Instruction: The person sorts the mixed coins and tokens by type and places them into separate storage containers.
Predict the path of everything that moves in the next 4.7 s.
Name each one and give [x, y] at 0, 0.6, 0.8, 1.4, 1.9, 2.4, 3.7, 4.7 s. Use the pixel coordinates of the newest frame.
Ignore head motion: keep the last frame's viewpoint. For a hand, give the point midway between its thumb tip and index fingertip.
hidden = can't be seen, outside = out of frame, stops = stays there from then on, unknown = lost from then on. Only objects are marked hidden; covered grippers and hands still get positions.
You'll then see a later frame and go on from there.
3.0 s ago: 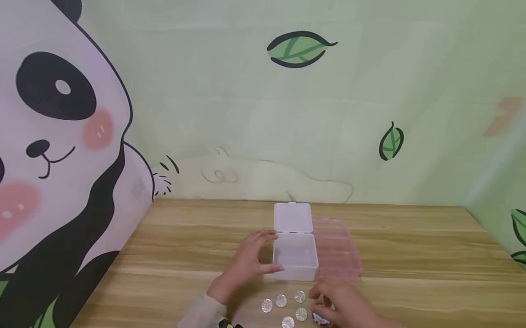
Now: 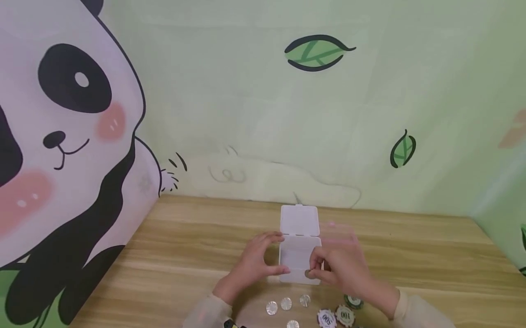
silver coin: [309, 273] [298, 260] [296, 260] [291, 265] hidden hidden hidden hidden
right hand: [304, 266] [295, 252] [292, 252] [286, 256] [286, 255] [288, 252] [287, 288] [286, 312]

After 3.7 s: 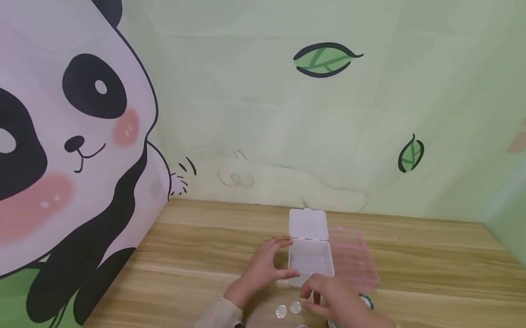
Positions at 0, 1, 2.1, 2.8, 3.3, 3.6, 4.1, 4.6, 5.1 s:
silver coin: [302, 326] [302, 326] [302, 325] [304, 324] [305, 323] [308, 312] [310, 297] [314, 280] [311, 264]
right hand: [296, 291] [295, 315] [297, 313] [296, 312] [299, 307] [301, 298] [304, 285] [308, 269] [306, 254]

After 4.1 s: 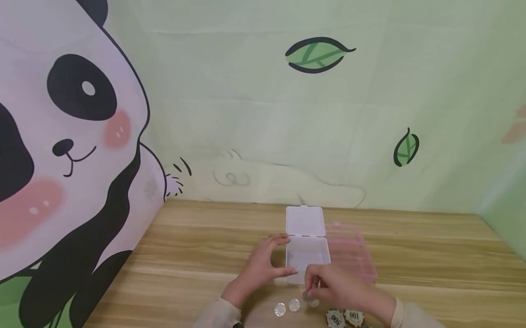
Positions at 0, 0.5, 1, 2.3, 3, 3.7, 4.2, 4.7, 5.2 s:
silver coin: [307, 295] [311, 278] [308, 261] hidden hidden hidden hidden [298, 267] [298, 267]
right hand: [301, 282] [305, 266] [303, 252] [292, 252] [293, 253] [293, 252] [294, 247] [295, 245] [293, 251]

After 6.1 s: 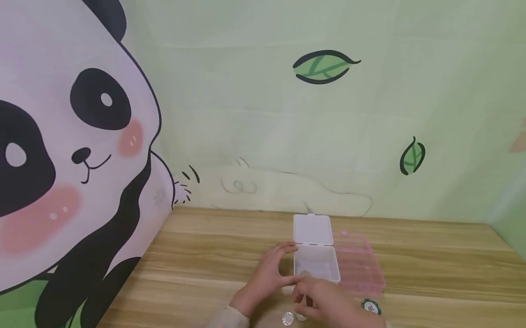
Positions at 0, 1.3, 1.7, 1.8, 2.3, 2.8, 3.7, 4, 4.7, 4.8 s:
silver coin: [288, 319] [286, 318] [285, 319] [285, 319] [285, 317] [285, 316] [285, 317] [289, 314] [297, 308] [298, 304]
right hand: [289, 295] [281, 306] [280, 306] [281, 307] [282, 304] [283, 303] [280, 303] [282, 302] [289, 294] [291, 291]

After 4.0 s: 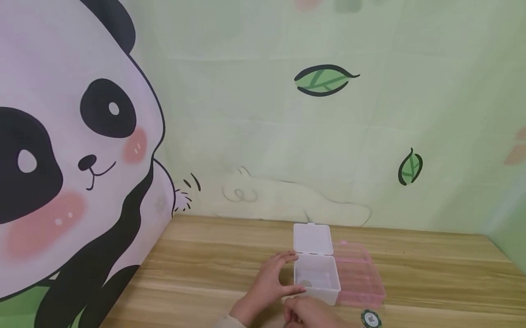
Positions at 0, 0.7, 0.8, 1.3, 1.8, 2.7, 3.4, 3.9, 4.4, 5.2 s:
silver coin: [289, 324] [298, 317] [299, 313] [304, 295] [306, 278] hidden hidden hidden hidden [305, 282]
right hand: [283, 311] [291, 303] [292, 299] [296, 284] [299, 268] [300, 269] [301, 272] [302, 269] stops

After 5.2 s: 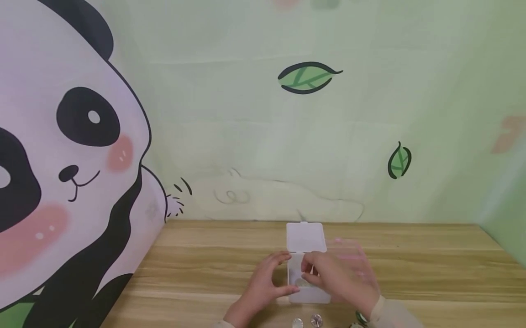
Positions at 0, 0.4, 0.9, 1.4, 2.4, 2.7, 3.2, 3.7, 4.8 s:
silver coin: [298, 323] [298, 323] [298, 323] [298, 323] [295, 324] [295, 325] [295, 324] [296, 323] [304, 315]
right hand: [297, 266] [296, 274] [293, 292] [292, 309] [289, 313] [290, 314] [290, 312] [288, 311] [296, 301]

